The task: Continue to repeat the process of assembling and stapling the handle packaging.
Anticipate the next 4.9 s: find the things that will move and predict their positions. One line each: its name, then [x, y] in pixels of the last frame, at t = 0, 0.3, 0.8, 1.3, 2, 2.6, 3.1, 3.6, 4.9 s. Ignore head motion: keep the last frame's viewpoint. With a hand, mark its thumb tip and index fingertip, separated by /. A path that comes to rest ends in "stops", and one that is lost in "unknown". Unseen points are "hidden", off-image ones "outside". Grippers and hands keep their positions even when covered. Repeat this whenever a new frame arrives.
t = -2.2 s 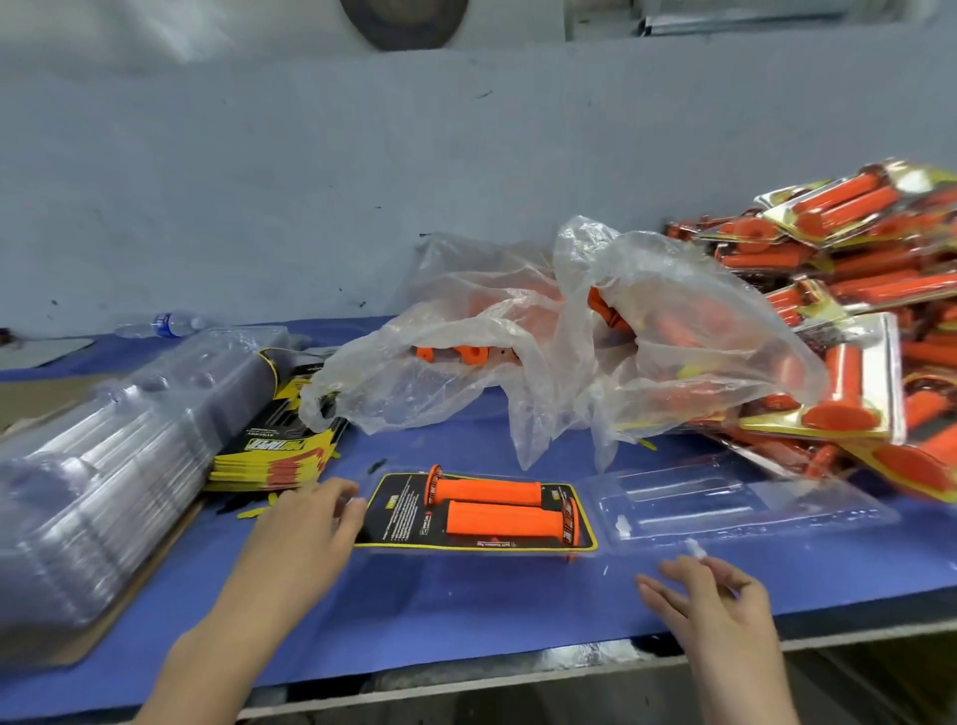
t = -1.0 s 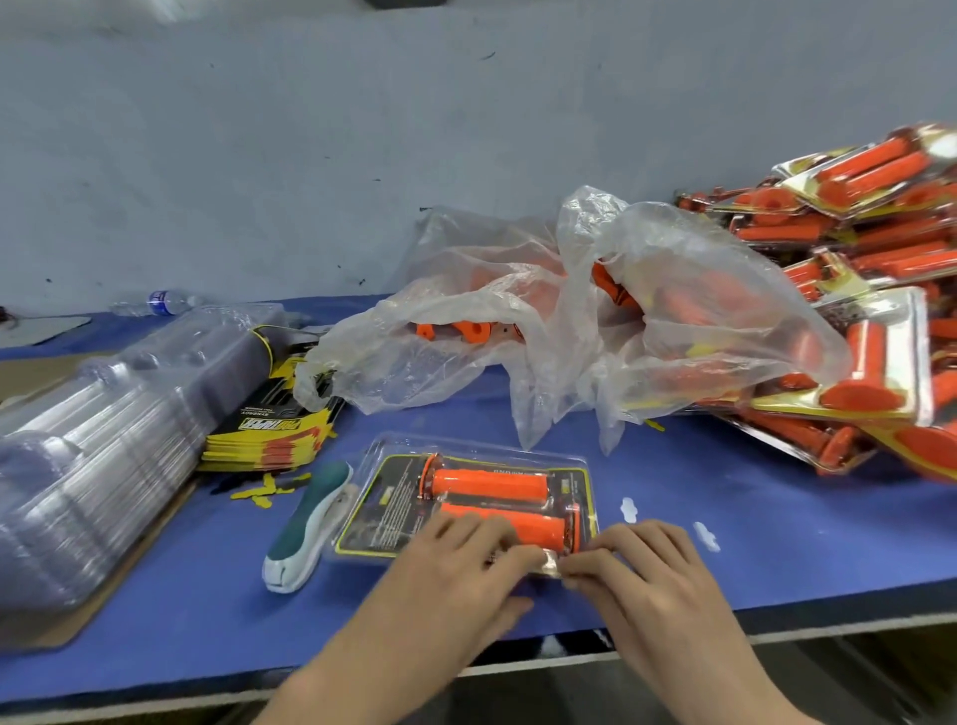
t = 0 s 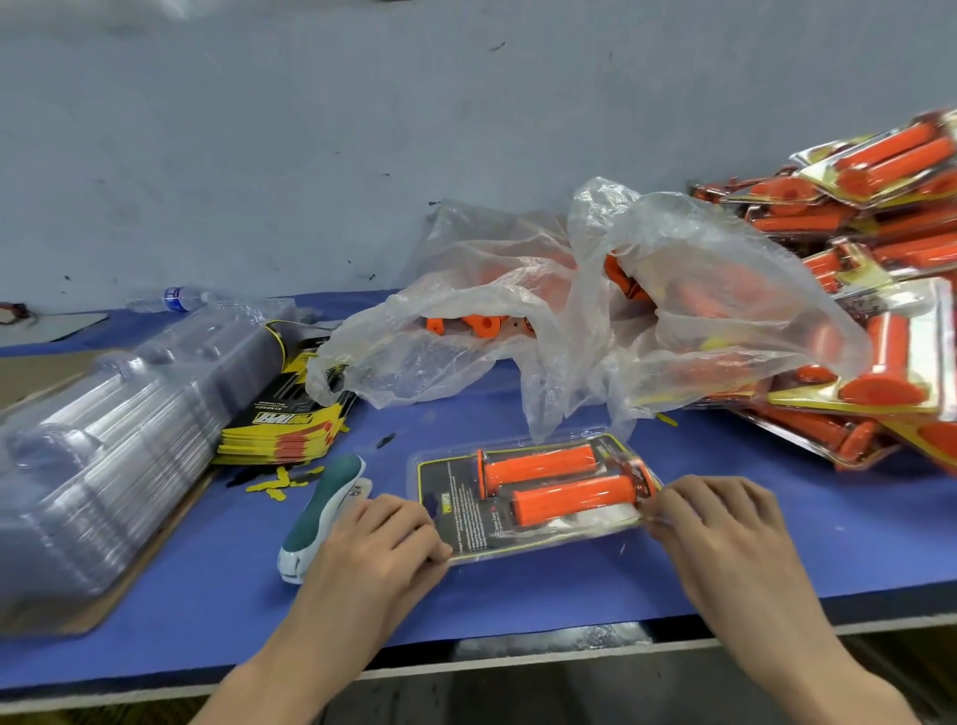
blister pack of orange handle grips: [531, 496] [519, 510] [540, 509] [533, 498] [528, 505] [555, 506] [589, 515] [574, 506] [563, 500]
left hand: [445, 538]/[426, 557] [473, 561]/[452, 571] [465, 552]/[450, 562] [463, 558]/[462, 573] [549, 571]/[530, 574] [538, 554]/[531, 561] [529, 579]/[516, 594] [500, 555]/[493, 557] [477, 532]/[449, 530]
right hand: [661, 525]/[661, 517] [607, 536]/[599, 536] [569, 564]/[563, 563] [578, 581]/[568, 573] [567, 614]/[556, 588] [589, 564]/[585, 564] [575, 584]/[562, 577] [494, 596]/[509, 588] [513, 577]/[518, 579]

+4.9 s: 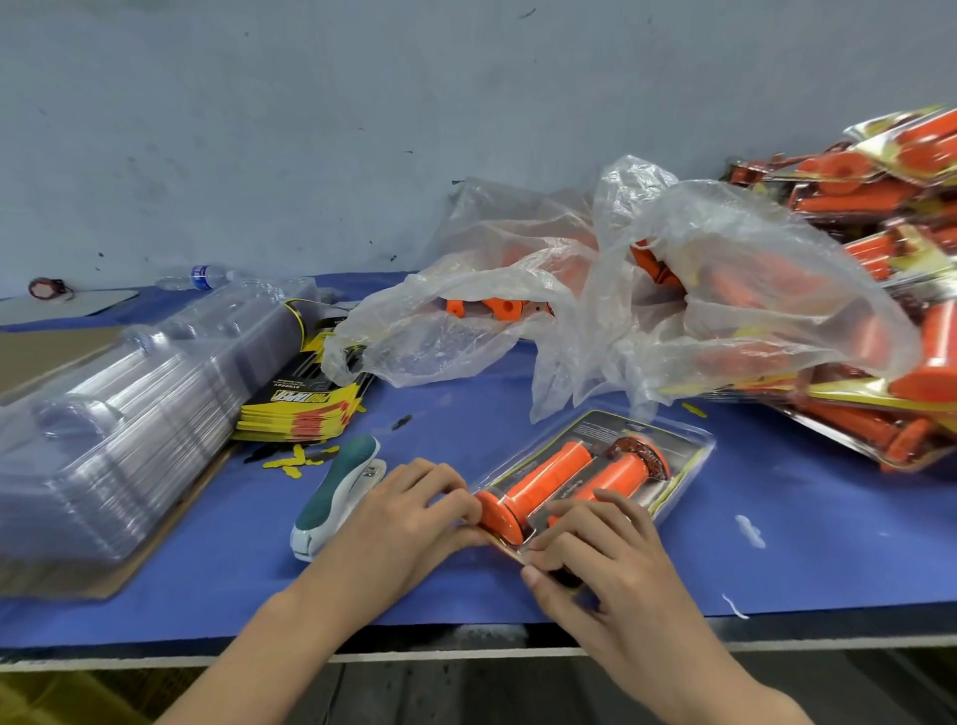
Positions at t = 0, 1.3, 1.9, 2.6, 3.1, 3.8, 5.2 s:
blister pack of orange handle grips: [583, 490] [596, 505] [559, 460] [536, 450] [543, 447] [547, 452] [559, 450]
teal and white stapler: [335, 496] [335, 496] [335, 496] [341, 493] [496, 545] [513, 534] [376, 507]
left hand: [492, 519]/[464, 515] [554, 539]/[553, 541] [542, 488]/[515, 481] [342, 425]/[370, 446] [527, 486]/[528, 540] [548, 472]/[556, 528] [411, 466]/[381, 507]
right hand: [528, 567]/[533, 570] [697, 561]/[670, 573] [604, 533]/[613, 529] [601, 518]/[598, 518] [576, 512]/[571, 509] [576, 520]/[575, 516] [565, 516]/[565, 511]

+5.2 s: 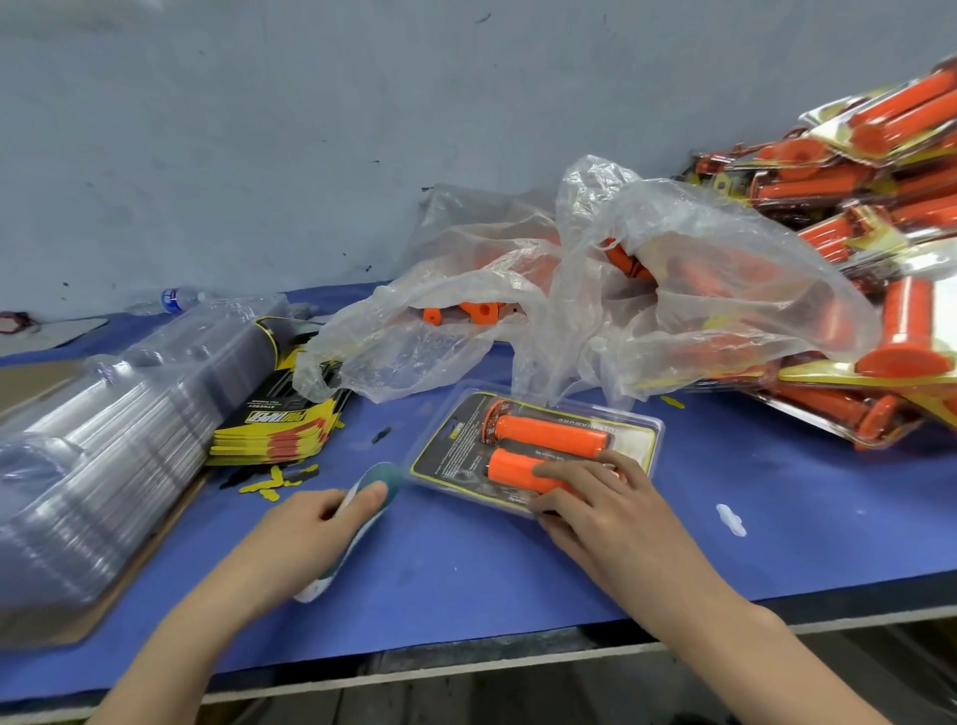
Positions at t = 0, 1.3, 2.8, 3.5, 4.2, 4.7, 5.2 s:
blister pack of orange handle grips: [535, 453] [474, 531] [474, 467] stops
teal and white stapler: [351, 526] [317, 460] [321, 467] [296, 466] [288, 468] [325, 507] [461, 583]
left hand: [385, 481]/[359, 525] [438, 450]/[458, 436] [333, 450]/[322, 431] [302, 442]/[302, 440] [272, 414]/[332, 432] [346, 443]/[388, 472] [505, 505]/[507, 600]
right hand: [546, 519]/[546, 514] [538, 540]/[532, 541] [540, 527]/[552, 540] [538, 536]/[545, 555] [549, 530]/[542, 557] [532, 538]/[538, 551] [527, 551]/[556, 552]

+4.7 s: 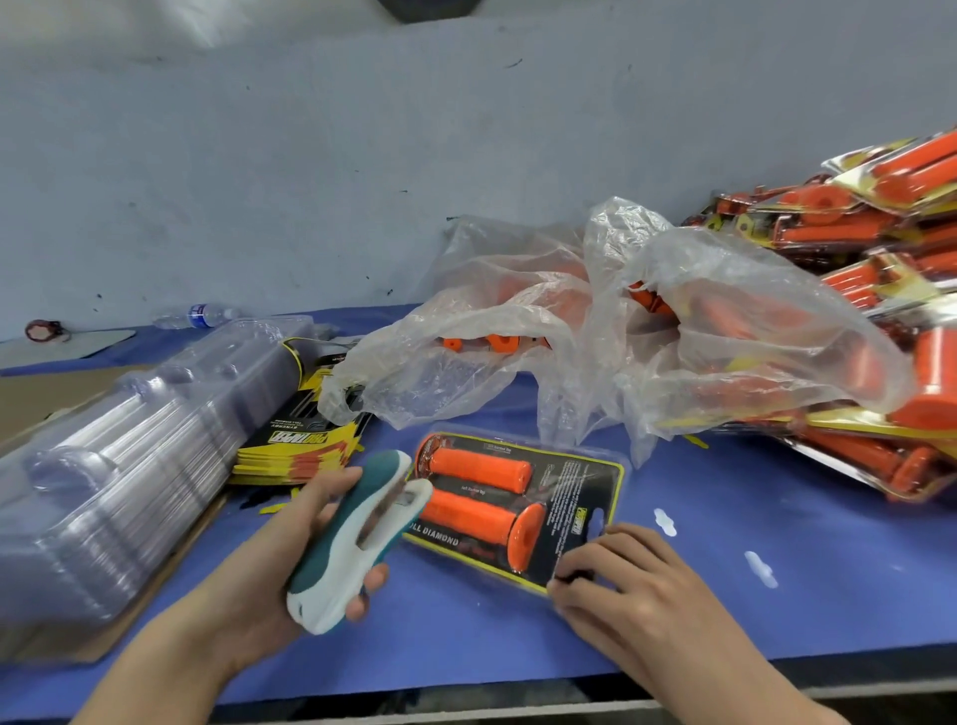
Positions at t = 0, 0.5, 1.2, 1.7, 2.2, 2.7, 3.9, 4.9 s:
blister pack of orange handle grips: [505, 504] [503, 504] [507, 505] [506, 504] [502, 480] [536, 476] [563, 490] [561, 480]
teal and white stapler: [356, 540] [490, 626] [519, 620] [460, 615] [376, 575] [315, 546] stops
left hand: [380, 475]/[416, 505] [536, 547]/[534, 647] [563, 540]/[565, 622] [512, 545]/[496, 626] [444, 504]/[429, 440] [461, 448]/[492, 476] [481, 429]/[530, 454] [470, 476]/[521, 488]
right hand: [559, 581]/[563, 595] [553, 595]/[582, 597] [559, 619]/[546, 542] [554, 595]/[547, 540] [588, 473]/[578, 468] [611, 434]/[572, 450] [629, 430]/[613, 484] [667, 466]/[605, 506]

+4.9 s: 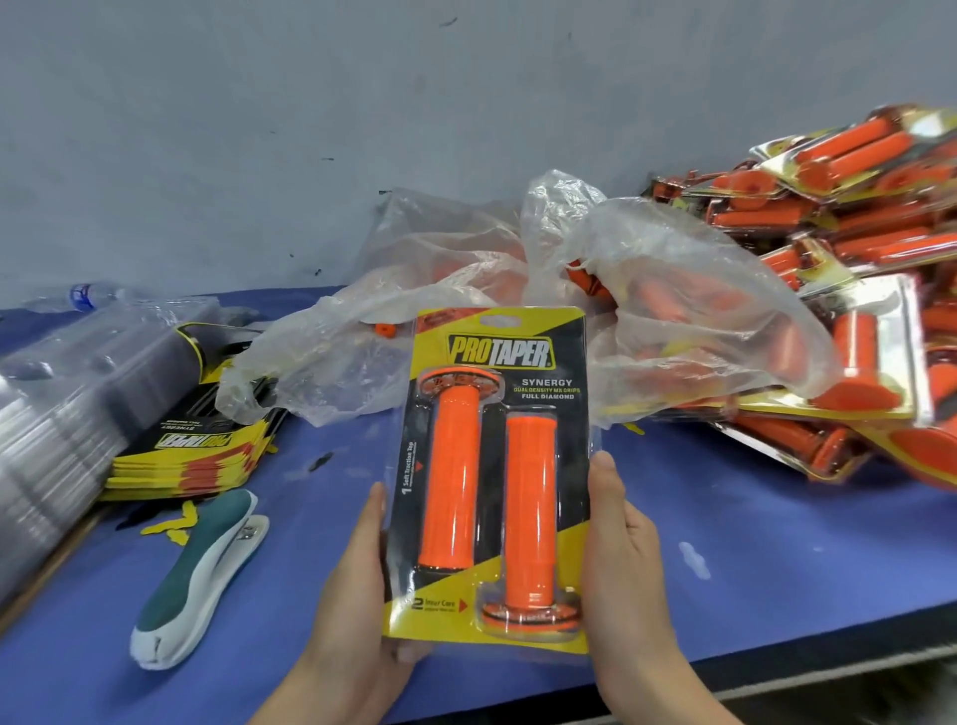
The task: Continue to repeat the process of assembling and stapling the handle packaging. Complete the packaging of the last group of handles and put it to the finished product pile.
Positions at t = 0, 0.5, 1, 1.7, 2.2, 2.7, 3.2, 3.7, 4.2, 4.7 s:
blister pack of orange handle grips: [490, 478] [539, 413] outside hidden hidden hidden hidden hidden hidden hidden
left hand: [386, 480]/[449, 488] [447, 470]/[490, 458] outside/[736, 9] [364, 241]/[379, 253] outside outside outside outside outside outside
right hand: [603, 460]/[539, 503] [695, 406]/[630, 485] [844, 385]/[770, 414] [570, 449]/[556, 481] [421, 497]/[442, 530] [419, 501]/[433, 534] [425, 509]/[431, 532] outside outside outside

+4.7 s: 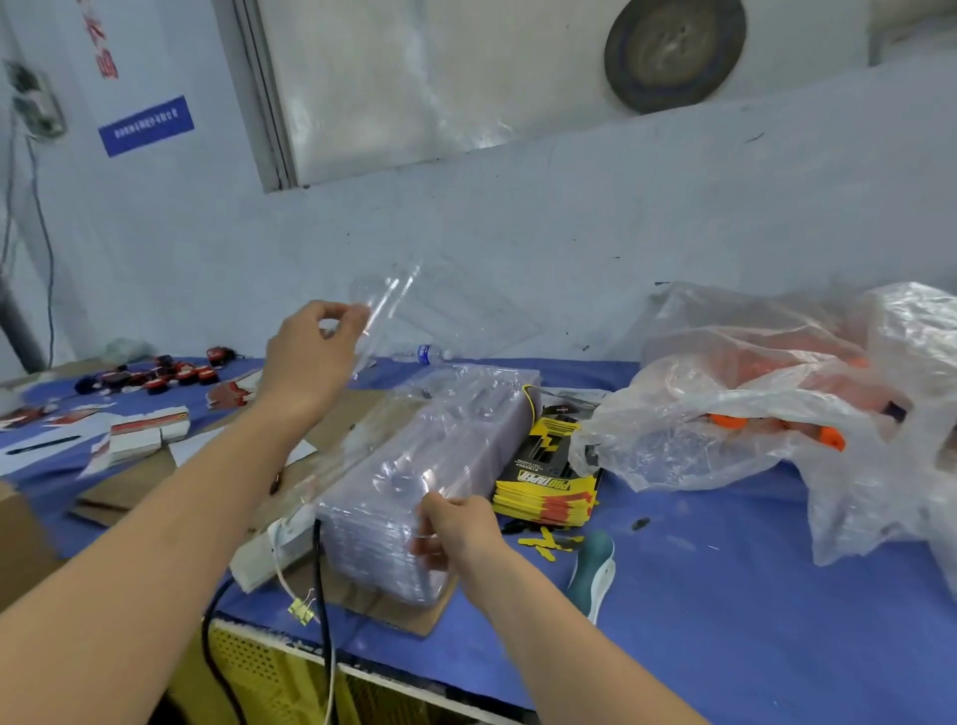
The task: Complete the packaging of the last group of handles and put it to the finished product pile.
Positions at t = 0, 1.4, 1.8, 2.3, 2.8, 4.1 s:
empty clear plastic clamshell: [419, 314] outside outside [936, 709] stops
black and yellow insert card: hidden hidden hidden hidden [556, 464] [578, 432]
left hand: [363, 299]/[357, 310] [687, 557]/[689, 562] [639, 577]/[646, 599] [615, 539]/[595, 571] [541, 518]/[557, 488] [578, 414]/[576, 423]
right hand: [423, 509]/[419, 524] outside outside outside/[911, 631] [862, 552]/[837, 593] [623, 521]/[592, 489]

